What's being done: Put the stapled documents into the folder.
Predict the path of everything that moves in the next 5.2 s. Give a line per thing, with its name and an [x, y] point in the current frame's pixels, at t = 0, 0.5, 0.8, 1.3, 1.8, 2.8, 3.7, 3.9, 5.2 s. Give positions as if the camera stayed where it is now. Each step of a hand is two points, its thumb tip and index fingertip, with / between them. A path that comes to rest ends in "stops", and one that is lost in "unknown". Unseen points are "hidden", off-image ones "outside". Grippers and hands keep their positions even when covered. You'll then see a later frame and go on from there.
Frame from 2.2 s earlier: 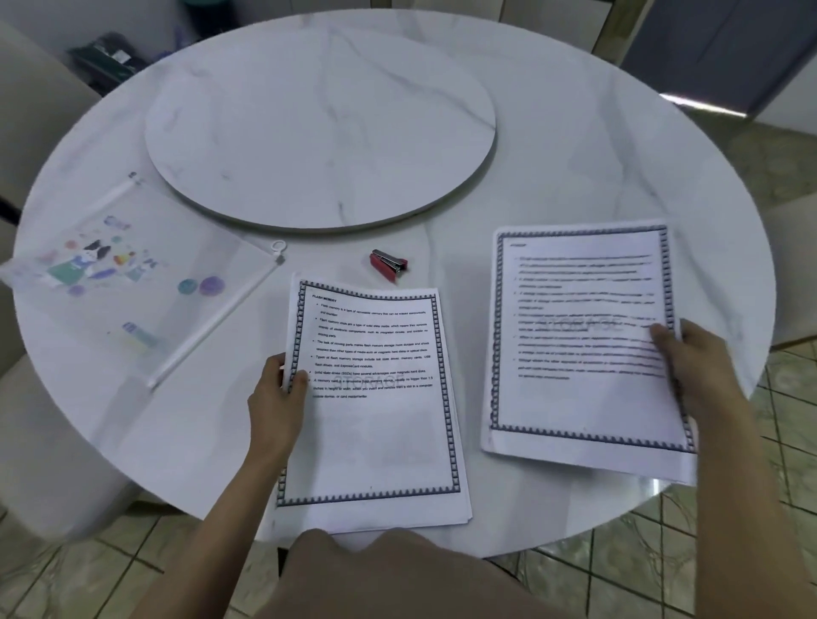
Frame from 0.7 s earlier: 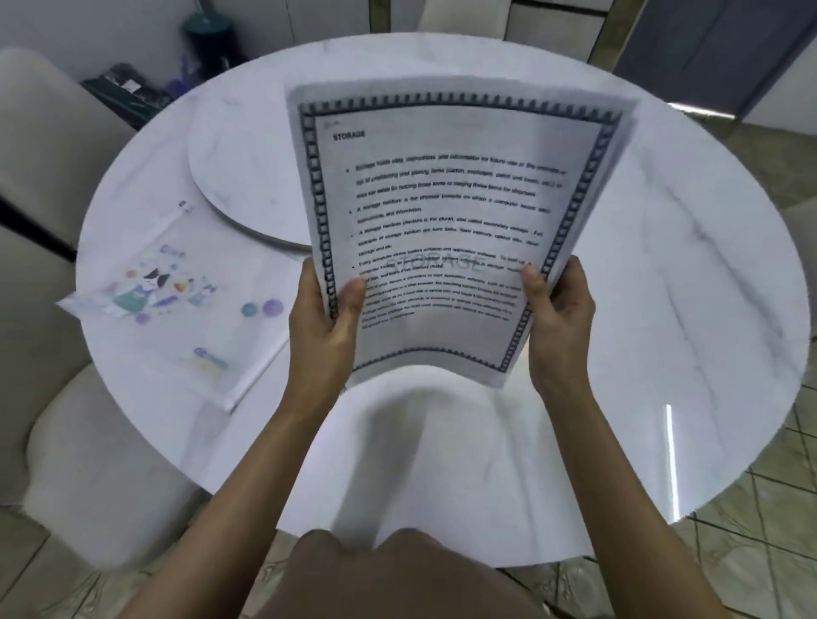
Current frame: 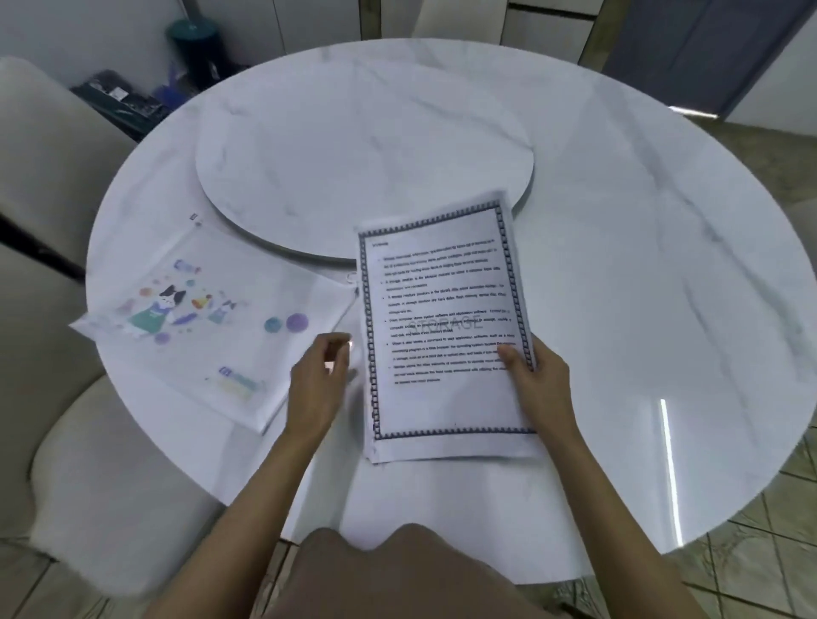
stapled document with patterned border, titled Storage: [447, 329] [459, 339] [462, 319] [454, 320] [454, 326] [443, 305] [428, 301] [420, 308] [438, 349]
translucent zip folder with cartoon print: [217, 322] [220, 322] [219, 353] [209, 379] [216, 384] [195, 413] [252, 377] [266, 373] [285, 369]
left hand: [344, 346]/[347, 341] [271, 396]/[263, 369] [228, 456]/[232, 417] [265, 348]/[255, 327] [305, 341]/[258, 326] [270, 386]/[270, 374] [325, 352]/[322, 325] [346, 348]/[340, 324] [357, 355]/[358, 328]
right hand: [502, 341]/[498, 328] [512, 344]/[509, 341] [511, 323]/[509, 315] [502, 320]/[500, 316] [503, 324]/[500, 318] [492, 313]/[492, 307] [458, 317]/[461, 303] [449, 326]/[452, 313] [485, 347]/[478, 350]

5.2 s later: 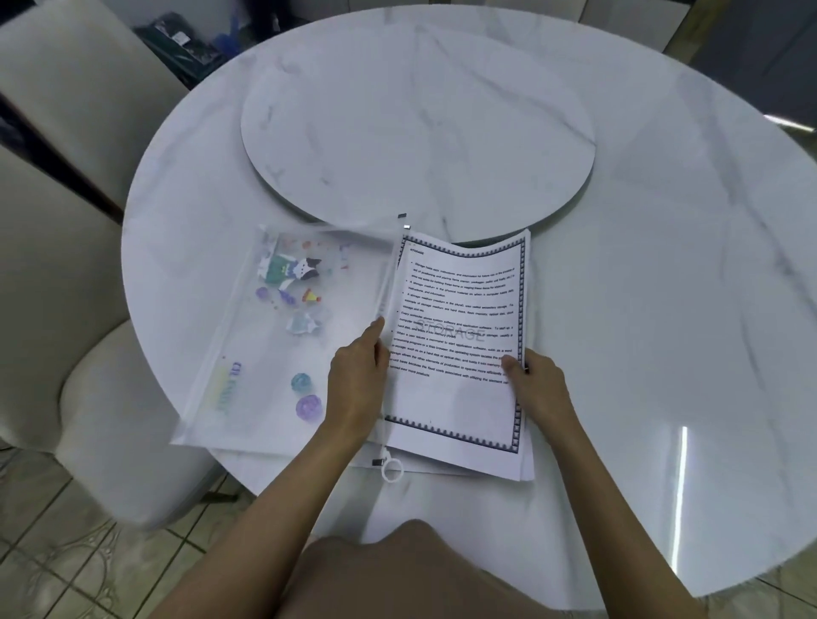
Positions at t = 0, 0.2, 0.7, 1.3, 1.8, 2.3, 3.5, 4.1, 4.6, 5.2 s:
stapled document with patterned border, titled Storage: [457, 347] [459, 351] [452, 352] [457, 344] [468, 338] [468, 339] [445, 359] [426, 366] [480, 258] [492, 271]
stapled document with patterned border: hidden hidden hidden hidden hidden hidden [363, 348] [353, 312] [343, 182] hidden
translucent zip folder with cartoon print: [300, 342] [302, 344] [312, 345] [306, 355] [308, 359] [310, 366] [207, 333] stops
left hand: [373, 341]/[377, 313] [378, 344]/[383, 320] [239, 336]/[200, 321] [228, 350]/[219, 332] [217, 356]/[226, 339] [228, 356]/[219, 332] [232, 314]/[224, 290] [359, 333]/[349, 329] [386, 250]/[386, 253] [420, 305]/[421, 292]
right hand: [507, 354]/[499, 355] [520, 353]/[515, 350] [526, 355]/[520, 346] [528, 339]/[523, 325] [536, 338]/[528, 325] [534, 336]/[528, 323] [517, 362]/[517, 352] [491, 358]/[485, 348] [551, 307]/[555, 294] [513, 341]/[517, 337]

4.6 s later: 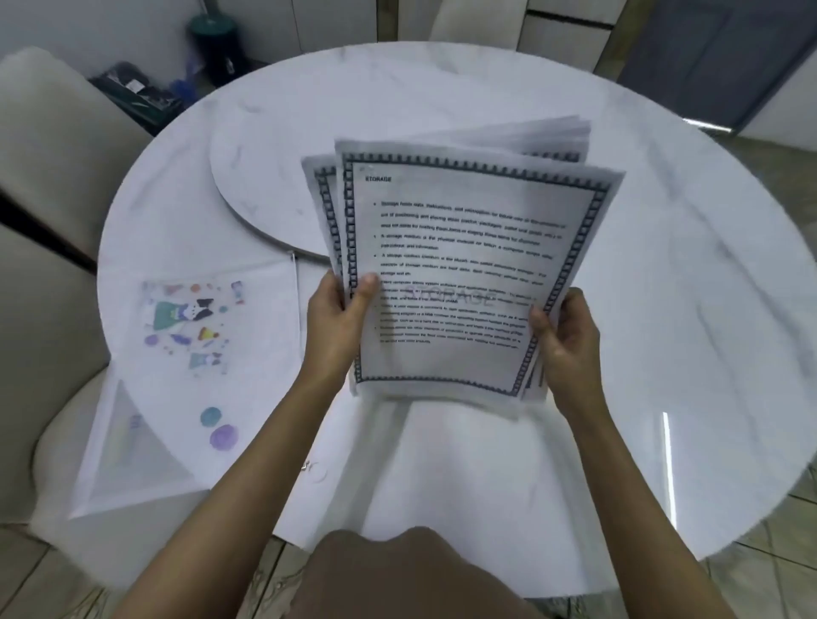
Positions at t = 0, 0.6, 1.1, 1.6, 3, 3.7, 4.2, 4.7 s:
stapled document with patterned border, titled Storage: [460, 268] [471, 279] [454, 295] [450, 278] [400, 343] [387, 350] [368, 351] [346, 353]
translucent zip folder with cartoon print: [202, 376] [202, 376] [194, 377] [185, 375] [245, 365] [270, 362] [289, 363] [292, 360]
left hand: [371, 270]/[372, 272] [409, 318]/[407, 305] [313, 384]/[259, 359] [255, 382]/[273, 388] [324, 377]/[317, 353] [348, 396]/[345, 363] [284, 358]/[274, 339] [200, 354]/[201, 353]
right hand: [528, 305]/[530, 293] [498, 341]/[500, 337] [491, 335]/[491, 349] [477, 329]/[474, 331] [410, 373]/[406, 359] [416, 372]/[408, 359] [435, 356]/[427, 368] [413, 361]/[408, 361]

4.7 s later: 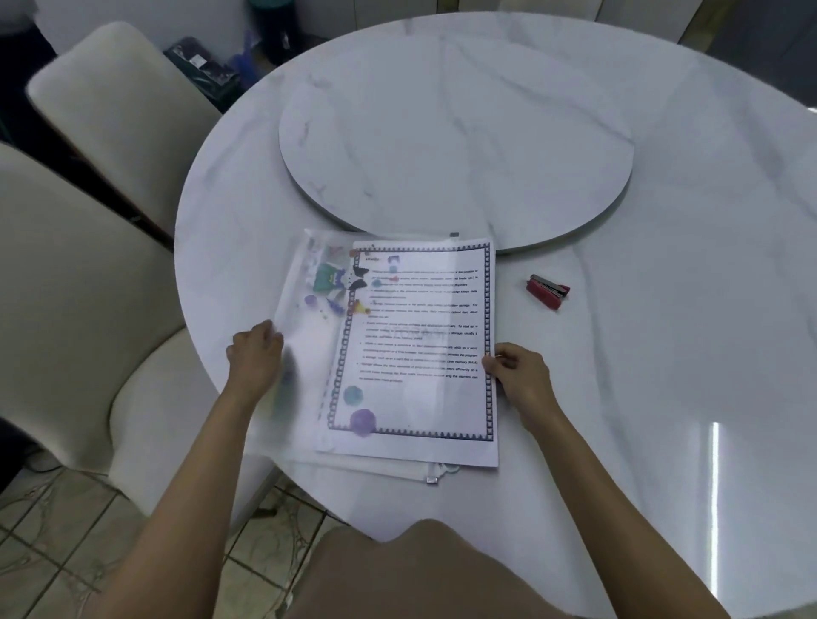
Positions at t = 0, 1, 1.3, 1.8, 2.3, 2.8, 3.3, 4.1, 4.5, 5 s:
stapled document with patterned border, titled Storage: [415, 345] [379, 356] [377, 364] [391, 375] [399, 348] [412, 361] [412, 361] [433, 404] [473, 408] [572, 445]
translucent zip folder with cartoon print: [357, 347] [384, 367] [380, 372] [393, 380] [401, 354] [418, 364] [414, 371] [437, 411] [481, 416] [580, 450]
left hand: [273, 335]/[271, 333] [301, 345]/[295, 320] [392, 415]/[397, 383] [424, 496]/[453, 480] [462, 496]/[460, 464] [491, 471]/[491, 460] [498, 472]/[494, 470] [564, 544]/[551, 530] [412, 392]/[384, 359] [491, 390]/[467, 368]
right hand: [483, 358]/[479, 358] [472, 384]/[462, 373] [491, 401]/[484, 387] [526, 412]/[515, 403] [526, 460]/[515, 453] [497, 458]/[493, 476] [493, 416]/[500, 424] [510, 289]/[520, 294] [569, 285]/[564, 292] [661, 318]/[657, 326]

